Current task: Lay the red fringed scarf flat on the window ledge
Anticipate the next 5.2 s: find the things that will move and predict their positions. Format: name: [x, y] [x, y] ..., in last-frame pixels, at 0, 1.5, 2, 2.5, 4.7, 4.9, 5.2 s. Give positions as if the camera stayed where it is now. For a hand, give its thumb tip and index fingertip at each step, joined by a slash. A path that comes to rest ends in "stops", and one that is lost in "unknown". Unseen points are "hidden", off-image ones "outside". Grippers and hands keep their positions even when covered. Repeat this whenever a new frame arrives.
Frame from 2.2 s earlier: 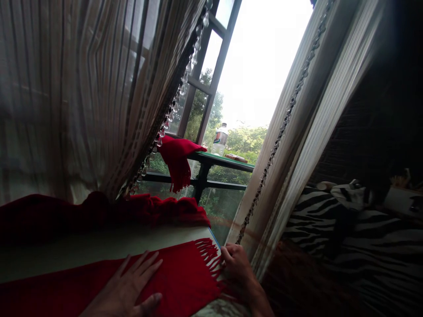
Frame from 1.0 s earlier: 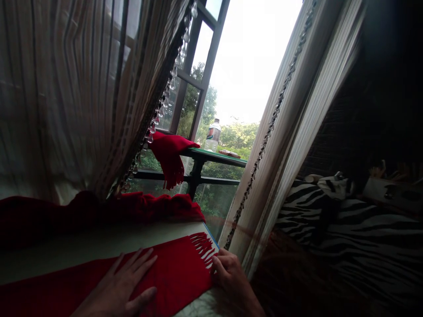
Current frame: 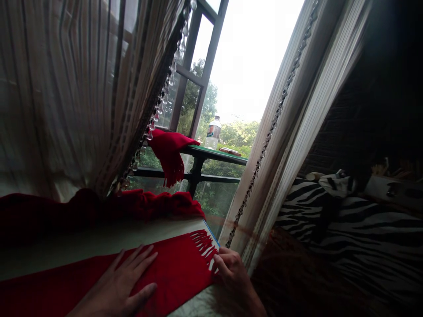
right hand: [215, 255]/[211, 278] [218, 247]/[214, 265] [227, 258]/[218, 274] [225, 261]/[215, 272] [231, 262]/[225, 285] unknown

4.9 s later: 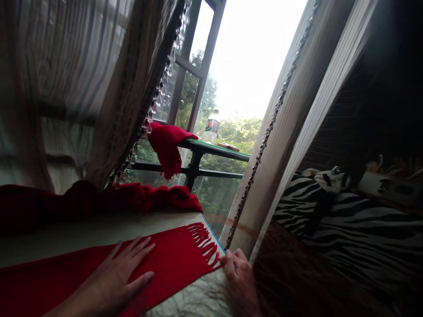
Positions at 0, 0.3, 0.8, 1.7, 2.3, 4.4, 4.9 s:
red fringed scarf: [87, 266] [88, 266] [87, 267] [84, 268] [123, 265] [129, 260] [83, 289]
left hand: [150, 272]/[155, 245] [149, 274]/[155, 245] [144, 280]/[157, 247] [154, 270]/[161, 246] [199, 278]/[198, 276] [201, 267]/[203, 273] [201, 279]/[207, 275]

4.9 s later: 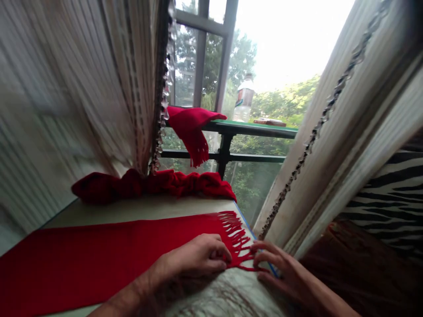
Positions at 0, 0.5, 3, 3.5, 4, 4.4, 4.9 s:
red fringed scarf: [129, 251] [112, 262] [115, 259] stops
left hand: [224, 270]/[231, 268] [224, 277]/[230, 269] [177, 271]/[183, 234] [178, 270]/[183, 234] [175, 254]/[175, 223] stops
right hand: [257, 268]/[253, 270] [253, 253]/[253, 262] unknown

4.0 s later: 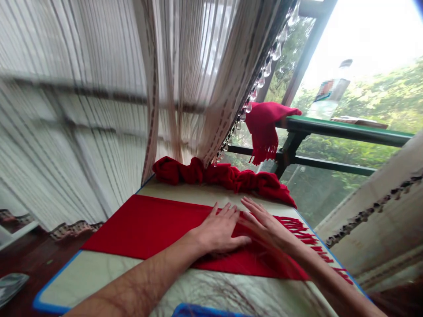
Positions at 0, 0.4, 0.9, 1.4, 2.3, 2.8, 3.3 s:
red fringed scarf: [193, 229] [189, 230] [190, 229] [186, 229] [191, 223] [196, 215] [193, 215]
left hand: [255, 242]/[242, 212] [251, 242]/[239, 212] [251, 242]/[239, 212] [250, 241]/[238, 212] [252, 240]/[247, 215] [239, 245]/[236, 217] [240, 245]/[238, 215]
right hand: [243, 213]/[239, 200] [249, 222]/[245, 208] [251, 226]/[247, 211] [277, 223]/[275, 213] [258, 228]/[251, 211] [244, 228]/[241, 208] [272, 227]/[269, 211]

